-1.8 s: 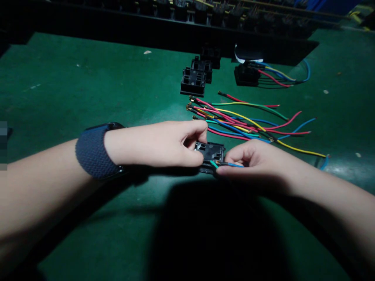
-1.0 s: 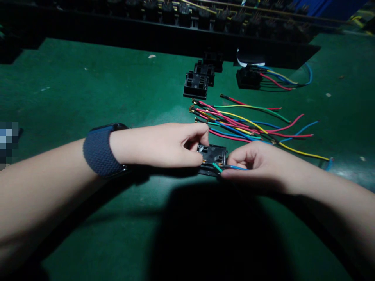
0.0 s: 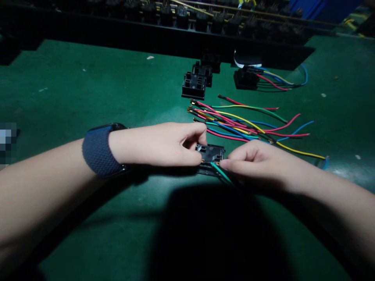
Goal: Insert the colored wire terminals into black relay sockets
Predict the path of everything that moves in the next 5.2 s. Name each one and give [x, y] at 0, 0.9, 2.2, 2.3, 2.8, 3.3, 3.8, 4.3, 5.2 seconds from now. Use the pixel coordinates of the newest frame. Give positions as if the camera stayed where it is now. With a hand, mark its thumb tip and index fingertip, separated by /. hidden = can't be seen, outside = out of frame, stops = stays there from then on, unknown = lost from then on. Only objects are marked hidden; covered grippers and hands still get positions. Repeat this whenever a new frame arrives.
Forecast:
blue wire with terminal: [326, 163] [235, 172] [346, 163] [346, 163] [339, 162] [337, 162] [332, 167] [333, 171] [236, 166]
left hand: [198, 160]/[202, 152] [202, 161]/[199, 155] [201, 160]/[191, 155] [202, 160]/[191, 154] [201, 156]/[188, 153] stops
right hand: [216, 171]/[249, 182] [220, 184]/[248, 178] [219, 172]/[247, 177] [223, 174]/[249, 177] [225, 175]/[247, 184] [220, 172]/[241, 187] [221, 174]/[250, 172] [225, 176]/[251, 174] [220, 153]/[238, 166]

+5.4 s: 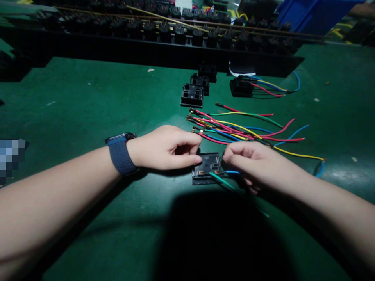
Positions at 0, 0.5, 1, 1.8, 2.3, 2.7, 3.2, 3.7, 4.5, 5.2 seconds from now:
blue wire with terminal: [236, 173] [235, 172] [320, 168] [321, 167] [320, 166] [320, 167] stops
left hand: [201, 162]/[187, 161] [202, 162]/[188, 161] [201, 162]/[188, 161] [201, 162]/[188, 161] [201, 162]/[188, 161] [201, 162]/[188, 161] [202, 164]/[189, 161] [204, 171]/[192, 160] [201, 172]/[196, 163] [200, 176]/[195, 165]
right hand: [219, 159]/[230, 168] [218, 159]/[227, 168] [218, 165]/[228, 171] [228, 176]/[234, 178] [225, 177]/[227, 172] [226, 178]/[228, 172] [226, 176]/[229, 172] [224, 177]/[229, 173] [223, 176]/[230, 175] [224, 178]/[231, 176]

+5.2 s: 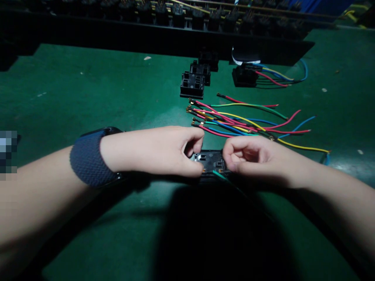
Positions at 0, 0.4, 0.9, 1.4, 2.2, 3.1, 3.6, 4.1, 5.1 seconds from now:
black relay socket with green wire: [210, 164] [210, 164] [210, 164] [209, 164] [212, 164] [209, 167] [210, 162] [216, 169] [205, 165]
blue wire with terminal: [328, 158] [326, 159] [325, 160] [327, 161] [326, 156] [243, 176] stops
left hand: [200, 169]/[195, 158] [200, 168]/[194, 157] [202, 169]/[194, 158] [199, 168]/[194, 158] [200, 169]/[194, 157] [207, 168]/[194, 159] [212, 161]/[202, 150] [208, 173]/[212, 170] [186, 114]/[190, 110]
right hand: [224, 171]/[232, 169] [224, 172]/[233, 170] [223, 176]/[233, 170] [220, 179]/[234, 168] [228, 177]/[239, 171] [223, 176]/[234, 177] [222, 176]/[232, 174] [220, 168]/[234, 171] [216, 165]/[233, 169]

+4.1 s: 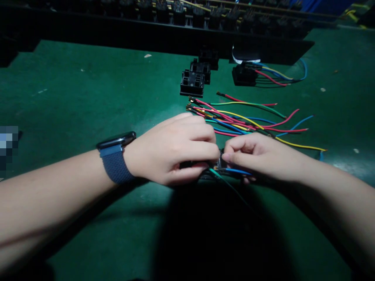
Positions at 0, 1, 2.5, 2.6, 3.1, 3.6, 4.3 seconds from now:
black relay socket with green wire: [216, 165] [206, 162] stops
blue wire with terminal: [243, 173] [247, 173] [247, 173] [247, 173] [247, 173] [248, 174] [257, 175]
left hand: [207, 169]/[211, 166] [187, 112]/[191, 108] [199, 127]/[195, 122] [193, 119]/[194, 116] [192, 122]/[193, 122] [192, 119]/[193, 117] [194, 128]/[197, 128]
right hand: [219, 164]/[233, 167] [216, 162]/[231, 166] [215, 162]/[231, 166] [215, 162]/[232, 166] [216, 162]/[231, 165] [215, 160]/[230, 165] [220, 141]/[221, 131]

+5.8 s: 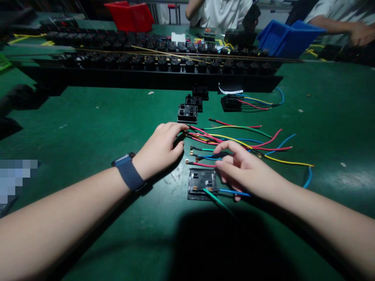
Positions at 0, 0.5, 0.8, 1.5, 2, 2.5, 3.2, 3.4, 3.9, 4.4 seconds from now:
long red wire with terminal: [239, 145] [240, 146] [228, 147] [223, 150] [215, 144] [203, 148] [213, 165] [222, 169] [214, 165] [327, 176]
left hand: [182, 142]/[187, 130] [186, 143]/[188, 138] [187, 145]/[192, 140] [192, 145]/[194, 144] [172, 122]/[174, 119] [155, 118]/[154, 111] [158, 116]/[158, 111] [168, 118]/[168, 115] [201, 165]/[207, 159] [204, 179]/[208, 172]
right hand: [213, 163]/[214, 156] [212, 165]/[212, 159] [213, 165]/[211, 143] [213, 166]/[210, 153] [213, 166]/[211, 151] [213, 167]/[207, 158] [226, 174]/[218, 171] [234, 183]/[234, 187] [221, 172]/[213, 172] [227, 182]/[230, 183]

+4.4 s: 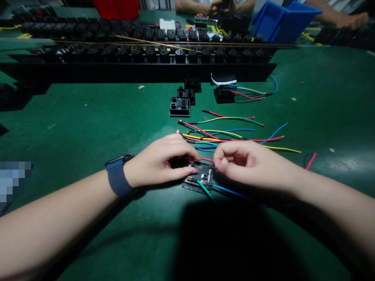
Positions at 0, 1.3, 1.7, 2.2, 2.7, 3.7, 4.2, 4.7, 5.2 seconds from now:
black relay socket with green wire: [198, 177] [198, 178] [197, 178] [198, 178] [198, 182] [206, 179] [208, 178] stops
long red wire with terminal: [311, 162] [302, 162] [290, 162] [287, 164] stops
left hand: [197, 172]/[200, 164] [194, 174]/[198, 173] [196, 188]/[200, 177] [196, 186]/[199, 178] [198, 190]/[201, 183] [198, 193]/[202, 187] [198, 191]/[203, 187] [199, 199]/[206, 185] [198, 194]/[206, 184]
right hand: [218, 173]/[222, 174] [211, 184]/[226, 183] [202, 189]/[226, 185] [199, 190]/[225, 185] [200, 190]/[225, 186] [202, 191]/[225, 187] [201, 193]/[228, 187] [201, 192]/[230, 187] [202, 189]/[232, 188]

